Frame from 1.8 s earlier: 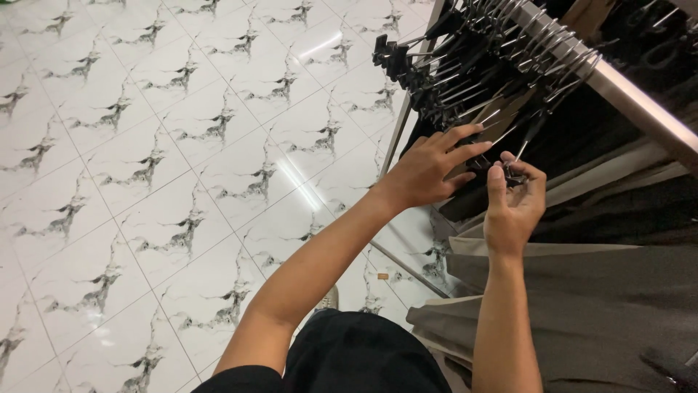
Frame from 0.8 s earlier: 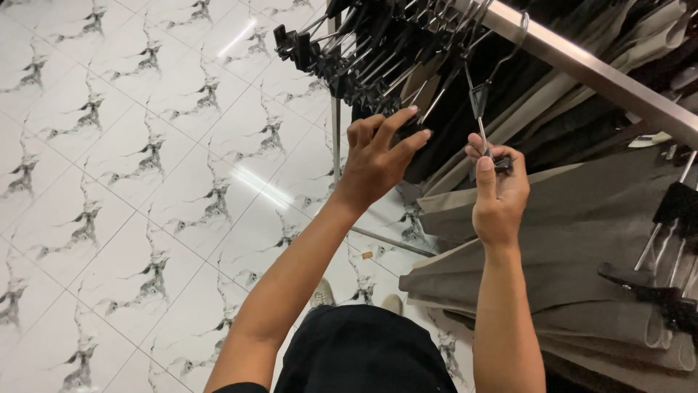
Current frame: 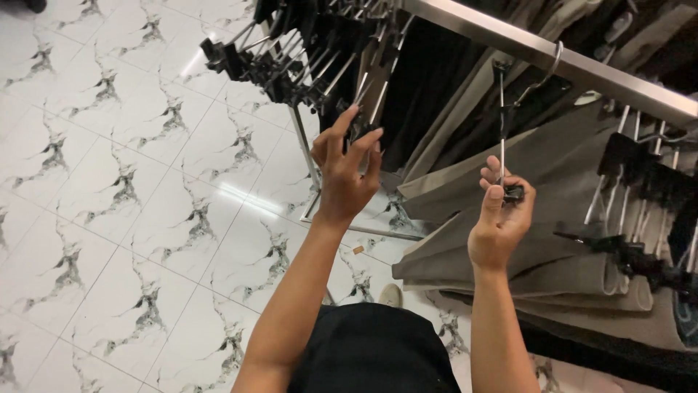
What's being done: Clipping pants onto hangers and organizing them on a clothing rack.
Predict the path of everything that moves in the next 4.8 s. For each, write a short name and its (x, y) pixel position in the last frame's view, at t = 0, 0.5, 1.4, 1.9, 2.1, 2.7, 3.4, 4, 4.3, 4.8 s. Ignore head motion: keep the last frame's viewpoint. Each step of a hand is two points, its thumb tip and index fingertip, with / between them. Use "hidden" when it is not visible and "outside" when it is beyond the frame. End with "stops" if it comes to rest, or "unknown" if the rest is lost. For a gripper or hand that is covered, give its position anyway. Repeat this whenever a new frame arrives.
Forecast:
black and metal clip hanger: (505, 120) (557, 142) (505, 131) (469, 111) (453, 99) (389, 71) (377, 89) hidden hidden hidden
left hand: (375, 141)/(382, 133) (508, 185)/(518, 163) (547, 154)/(562, 121) (492, 136)/(492, 112) (462, 122)/(470, 105) (354, 223)/(361, 215) (325, 266)/(328, 267) (317, 347)/(315, 341) outside outside
right hand: (497, 188)/(503, 181) (518, 218)/(563, 200) (509, 276)/(503, 250) (507, 133)/(518, 104) (462, 102)/(481, 77) (397, 63)/(408, 36) (395, 293)/(398, 294) outside outside outside

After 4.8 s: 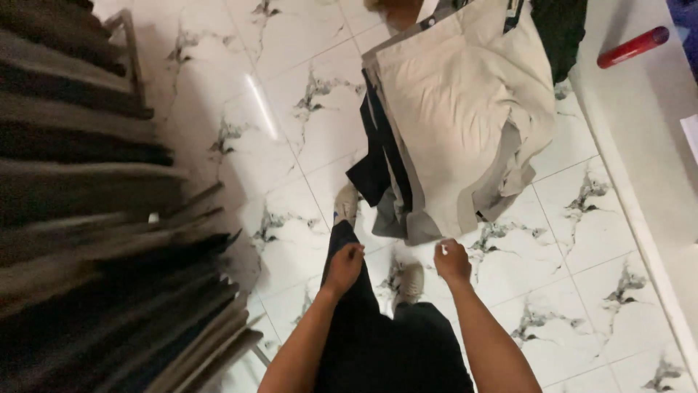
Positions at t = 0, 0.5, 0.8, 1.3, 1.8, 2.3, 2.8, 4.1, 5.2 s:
light beige pants with black waistband lining: (458, 115) (452, 82) (451, 84) (507, 128) (557, 300) (476, 316) outside outside outside
left hand: (359, 250)/(363, 248) (273, 239)/(275, 242) (275, 233)/(279, 237) (344, 162)/(346, 159) (434, 273)/(452, 245) (342, 290)/(343, 275) outside outside outside
right hand: (439, 245)/(440, 244) (372, 81)/(397, 63) (400, 78)/(405, 68) (544, 159)/(558, 152) outside (634, 371)/(642, 352) outside outside outside

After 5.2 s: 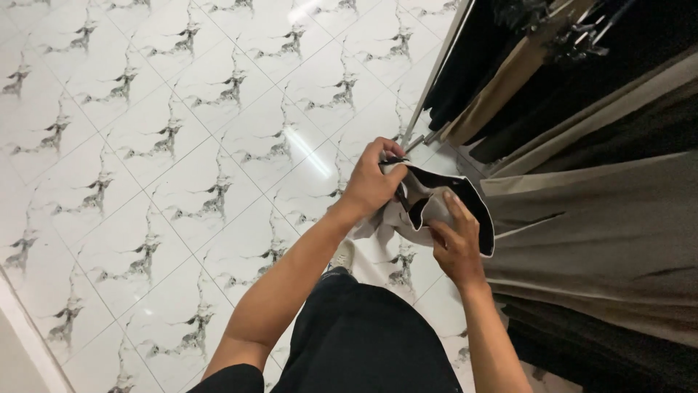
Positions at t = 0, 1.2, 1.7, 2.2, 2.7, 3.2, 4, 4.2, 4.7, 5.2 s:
light beige pants with black waistband lining: (425, 205) (413, 170) (461, 202) (479, 215) (467, 215) (466, 217) (471, 198) (468, 196) (435, 192) (402, 189)
left hand: (407, 171)/(405, 157) (381, 169)/(382, 127) (426, 191)/(428, 187) (464, 211)/(470, 201) (462, 221)/(465, 211) (466, 209)/(466, 201) (462, 184)/(467, 176) (457, 180)/(463, 172) (425, 165)/(426, 157) (376, 157)/(378, 149)
right hand: (430, 222)/(431, 223) (435, 196)/(435, 192) (474, 225)/(483, 221) (489, 227)/(497, 221) (476, 228)/(484, 223) (471, 232)/(480, 226) (482, 203)/(504, 203) (487, 202)/(514, 198) (488, 211)/(490, 205) (458, 194)/(447, 193)

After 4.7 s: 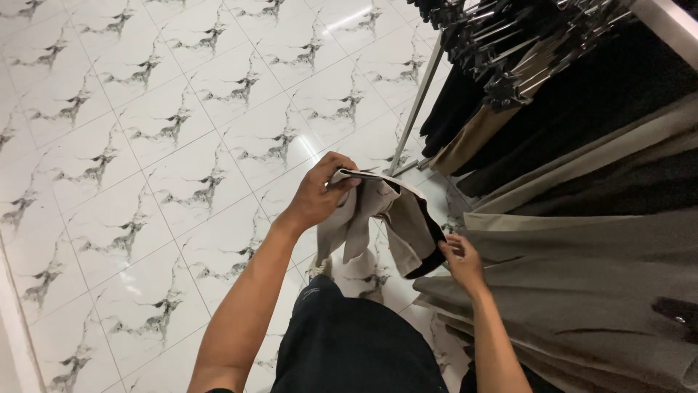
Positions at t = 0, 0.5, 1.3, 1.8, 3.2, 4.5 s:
light beige pants with black waistband lining: (382, 213) (353, 206) (339, 148) (310, 130) (316, 152) (361, 209)
left hand: (358, 183)/(360, 176) (317, 169)/(319, 162) (258, 117)/(260, 108) (234, 107)/(233, 105) (264, 145)/(266, 135) (312, 213)/(309, 212)
right hand: (441, 242)/(446, 236) (416, 220)/(408, 218) (416, 162)/(426, 144) (424, 147)/(426, 143) (372, 177)/(371, 166) (439, 243)/(436, 238)

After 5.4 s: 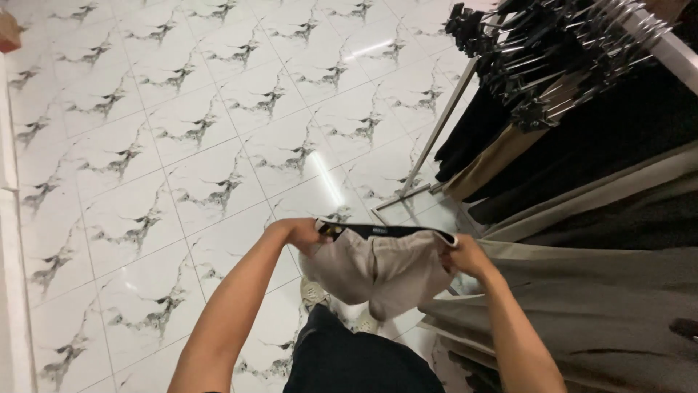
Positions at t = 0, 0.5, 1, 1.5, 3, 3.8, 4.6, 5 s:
light beige pants with black waistband lining: (380, 262) (401, 172) (385, 218) (380, 217) (414, 166) (417, 165) (423, 150) (388, 269)
left hand: (335, 243)/(322, 239) (320, 185)/(335, 167) (338, 190)/(328, 180) (321, 229)/(327, 221) (334, 167)/(352, 142) (336, 171)/(357, 139) (351, 147)/(357, 128) (333, 246)/(328, 250)
right hand: (449, 258)/(441, 252) (469, 242)/(459, 210) (457, 200)/(453, 187) (443, 270)/(440, 266) (477, 202)/(478, 177) (501, 192)/(505, 168) (502, 187)/(504, 165) (451, 273)/(448, 280)

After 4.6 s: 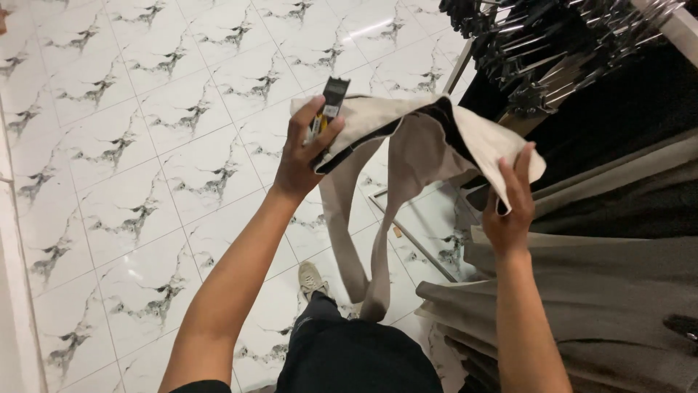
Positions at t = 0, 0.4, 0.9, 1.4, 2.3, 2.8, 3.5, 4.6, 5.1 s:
black and metal clip hanger: (589, 80) (589, 80) (589, 80) (589, 80) (589, 80) (589, 80) (609, 105) (616, 128) (539, 179)
light beige pants with black waistband lining: (414, 142) (382, 261) (427, 145) (400, 228) (411, 192) (446, 157) (479, 175) (455, 178) (423, 184)
left hand: (339, 138)/(344, 119) (327, 238)/(322, 242) (346, 147)/(342, 123) (346, 209)/(340, 205) (388, 176)/(386, 167) (434, 156)/(431, 148) (468, 161)/(464, 155) (454, 169)/(454, 159) (416, 181)/(423, 172)
right hand: (497, 179)/(499, 157) (446, 265)/(443, 272) (505, 196)/(509, 174) (469, 255)/(464, 249) (479, 219)/(492, 211) (516, 137)/(545, 97) (517, 132)/(537, 101) (478, 183)/(500, 153) (429, 215)/(456, 185)

